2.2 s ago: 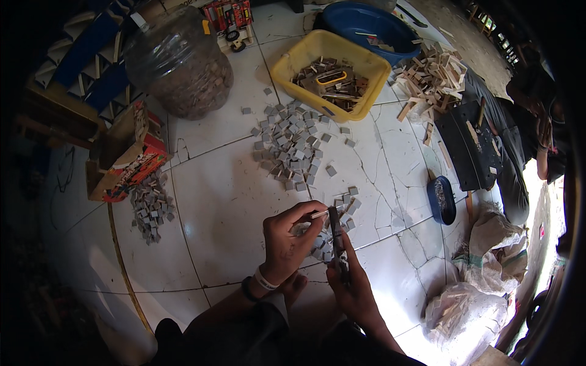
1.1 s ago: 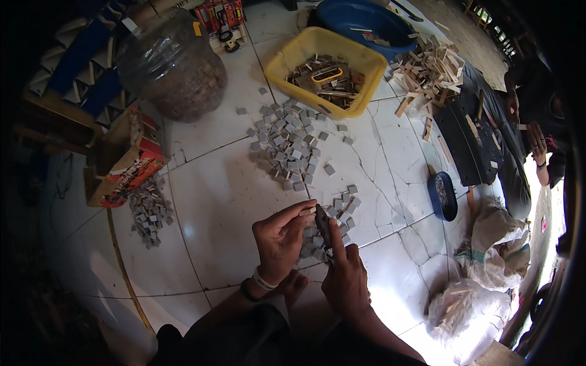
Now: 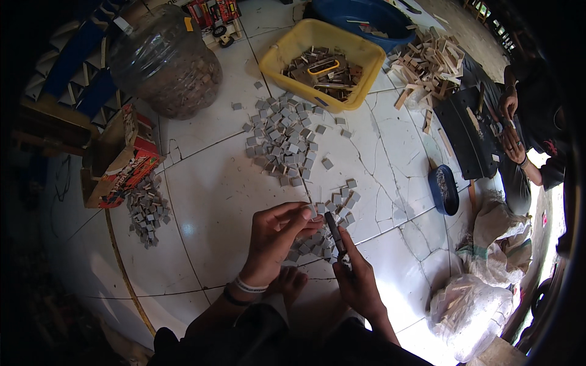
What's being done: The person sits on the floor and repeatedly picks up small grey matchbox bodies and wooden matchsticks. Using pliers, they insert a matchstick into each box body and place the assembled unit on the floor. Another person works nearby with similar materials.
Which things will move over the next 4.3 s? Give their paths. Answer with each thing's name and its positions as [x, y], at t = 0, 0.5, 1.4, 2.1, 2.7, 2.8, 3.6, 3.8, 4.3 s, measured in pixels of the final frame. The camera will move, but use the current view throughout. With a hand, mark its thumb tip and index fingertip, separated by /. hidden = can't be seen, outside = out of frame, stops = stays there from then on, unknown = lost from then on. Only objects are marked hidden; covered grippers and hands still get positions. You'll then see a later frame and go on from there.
metal pliers: [338, 240] [334, 242] [325, 258] [322, 257] [328, 245] [328, 246] [329, 249] [328, 249] [335, 253]
small grey square box body: [310, 211] [307, 212] [304, 225] [299, 229] [307, 219] [309, 221] [311, 226] [311, 226] [322, 235]
left hand: [308, 209]/[314, 208] [308, 211]/[313, 209] [304, 241]/[323, 223] [306, 243]/[310, 229] [305, 225]/[308, 218] [306, 228]/[310, 222] [309, 235]/[311, 224] [308, 234]/[309, 222] [318, 241]/[318, 232]
right hand: [335, 266]/[342, 227] [332, 267]/[339, 227] [318, 290]/[317, 253] [324, 275]/[322, 234] [322, 273]/[325, 240] [323, 275]/[324, 242] [323, 276]/[324, 246] [319, 271]/[321, 253] [318, 267]/[312, 274]

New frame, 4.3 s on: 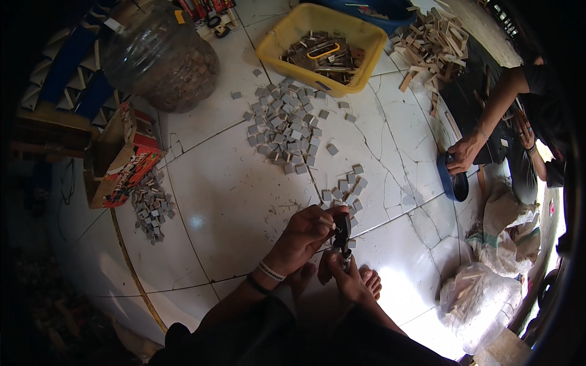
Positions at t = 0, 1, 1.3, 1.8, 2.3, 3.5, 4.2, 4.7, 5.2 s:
metal pliers: [342, 242] [370, 224] [364, 226] [344, 228] [344, 228] [343, 227] [339, 228] [335, 224] [344, 223]
small grey square box body: hidden hidden [312, 185] [327, 200] [329, 203] [328, 203] [324, 203] [316, 202] [311, 199]
left hand: [324, 230]/[325, 221] [327, 199]/[337, 187] [310, 185]/[314, 173] [326, 206]/[325, 196] [326, 207]/[328, 200] [325, 207]/[326, 199] [321, 208]/[323, 196] [316, 206]/[315, 197] [313, 199]/[315, 195]
right hand: [325, 256]/[320, 264] [362, 231]/[352, 230] [355, 237]/[348, 239] [338, 246]/[339, 253] [337, 246]/[339, 253] [336, 246]/[341, 252] [331, 253]/[333, 251] [346, 248]/[349, 234] [349, 245]/[352, 227]

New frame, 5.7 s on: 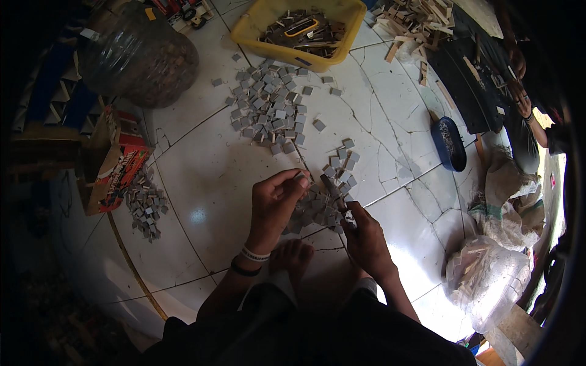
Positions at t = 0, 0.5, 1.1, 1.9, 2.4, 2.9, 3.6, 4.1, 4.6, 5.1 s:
metal pliers: [339, 199] [338, 200] [339, 200] [322, 220] [323, 219] [346, 205] [345, 210] [346, 210] [345, 215] [368, 198]
small grey square box body: [302, 178] [302, 178] [304, 178] [292, 201] [302, 197] [312, 187] [317, 185] [316, 184] [324, 190] hidden
left hand: [305, 181]/[307, 176] [305, 182]/[307, 176] [305, 187]/[329, 174] [298, 205]/[307, 202] [302, 200]/[305, 191] [304, 187]/[313, 176] [314, 189]/[317, 180] [314, 190]/[317, 179] [322, 194]/[326, 188] [279, 135]/[273, 124]
right hand: [345, 222]/[346, 207] [344, 223]/[347, 209] [335, 226]/[333, 210] [322, 235]/[324, 216] [326, 237]/[329, 225] [339, 231]/[335, 208] [335, 240]/[328, 217] [335, 238]/[326, 222] [322, 227]/[331, 234] [356, 218]/[356, 207]

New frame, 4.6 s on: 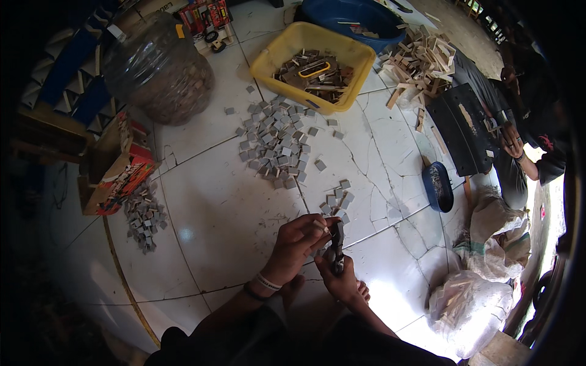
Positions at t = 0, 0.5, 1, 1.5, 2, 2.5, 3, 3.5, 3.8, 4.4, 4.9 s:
metal pliers: [337, 249] [359, 235] [347, 227] [328, 235] [325, 236] [324, 236] [323, 235] [322, 236] [316, 234] [333, 229] [327, 234]
left hand: [320, 229]/[323, 224] [284, 171]/[279, 160] [304, 236]/[305, 225] [294, 205]/[292, 197] [300, 213]/[296, 204] [299, 214]/[297, 204] [299, 213]/[295, 204] [299, 212]/[299, 199] [293, 213]/[293, 202] [285, 201]/[285, 193] [290, 205]/[291, 198]
right hand: [315, 258]/[323, 265] [347, 252]/[347, 242] [338, 255]/[336, 245] [322, 272]/[333, 230] [320, 271]/[330, 232] [320, 274]/[329, 233] [319, 275]/[330, 234] [317, 276]/[328, 236] [321, 274]/[324, 233] [337, 262]/[341, 225] [334, 266]/[334, 229]

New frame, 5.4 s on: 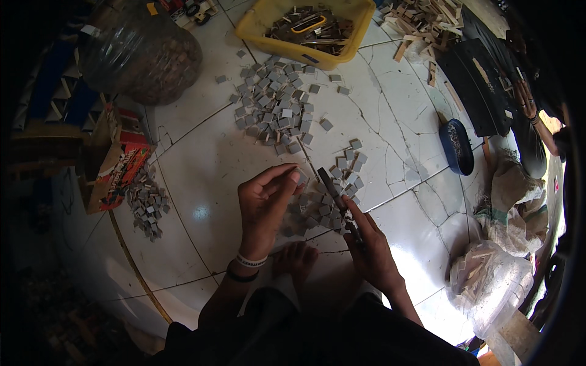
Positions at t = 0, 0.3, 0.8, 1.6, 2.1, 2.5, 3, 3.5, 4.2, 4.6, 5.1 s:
metal pliers: [339, 201] [339, 203] [337, 204] [313, 234] [312, 225] [320, 217] [332, 209] [333, 208] [333, 208] [333, 210] [336, 224]
small grey square box body: [299, 177] [299, 177] [296, 175] [265, 198] [266, 193] [281, 177] [299, 181] [301, 182] [303, 181] [302, 185] [310, 201]
left hand: [295, 174]/[296, 165] [295, 174]/[296, 166] [293, 171]/[295, 164] [278, 211]/[298, 192] [281, 205]/[288, 187] [276, 184]/[283, 174] [299, 188]/[301, 184] [301, 188]/[300, 188] [303, 188]/[301, 186] [300, 191]/[304, 182] [303, 208]/[310, 197]
right hand: [348, 237]/[347, 196] [349, 237]/[347, 196] [347, 238]/[344, 197] [326, 277]/[315, 232] [333, 253]/[317, 209] [333, 257]/[327, 212] [333, 253]/[335, 212] [332, 255]/[336, 212] [331, 262]/[334, 212] [329, 257]/[332, 231] [323, 248]/[328, 257]

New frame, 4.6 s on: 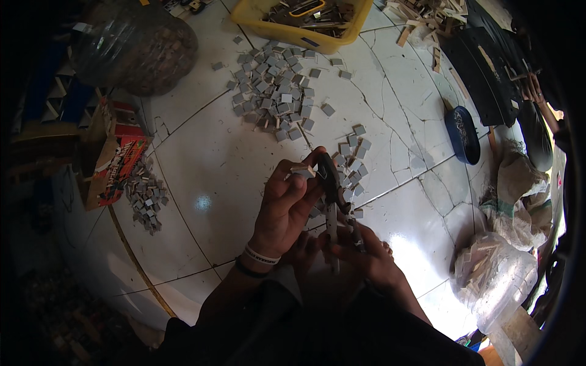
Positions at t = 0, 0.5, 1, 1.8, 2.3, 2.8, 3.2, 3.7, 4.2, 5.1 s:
metal pliers: [336, 199] [339, 214] [354, 191] [353, 189] [338, 194] [332, 200] [331, 200] [330, 201] [326, 204] [345, 191]
small grey square box body: [303, 172] [311, 189] [299, 174] hidden hidden hidden hidden hidden hidden hidden
small grey square box body: hidden hidden hidden [300, 179] [291, 172] [302, 175] [302, 176] [301, 175] [303, 169] [292, 173]
left hand: [301, 179]/[305, 169] [305, 197]/[312, 185] [294, 179]/[294, 173] [307, 187]/[298, 163] [294, 177]/[291, 157] [303, 178]/[299, 147] [304, 178]/[300, 150] [303, 178]/[302, 156] [302, 174]/[302, 161] [290, 168]/[293, 169]
right hand: [332, 248]/[335, 221] [326, 238]/[332, 247] [351, 218]/[353, 223] [347, 218]/[352, 203] [340, 227]/[346, 190] [335, 234]/[338, 193] [334, 233]/[339, 193] [335, 235]/[337, 195] [328, 243]/[331, 201] [353, 225]/[353, 187]

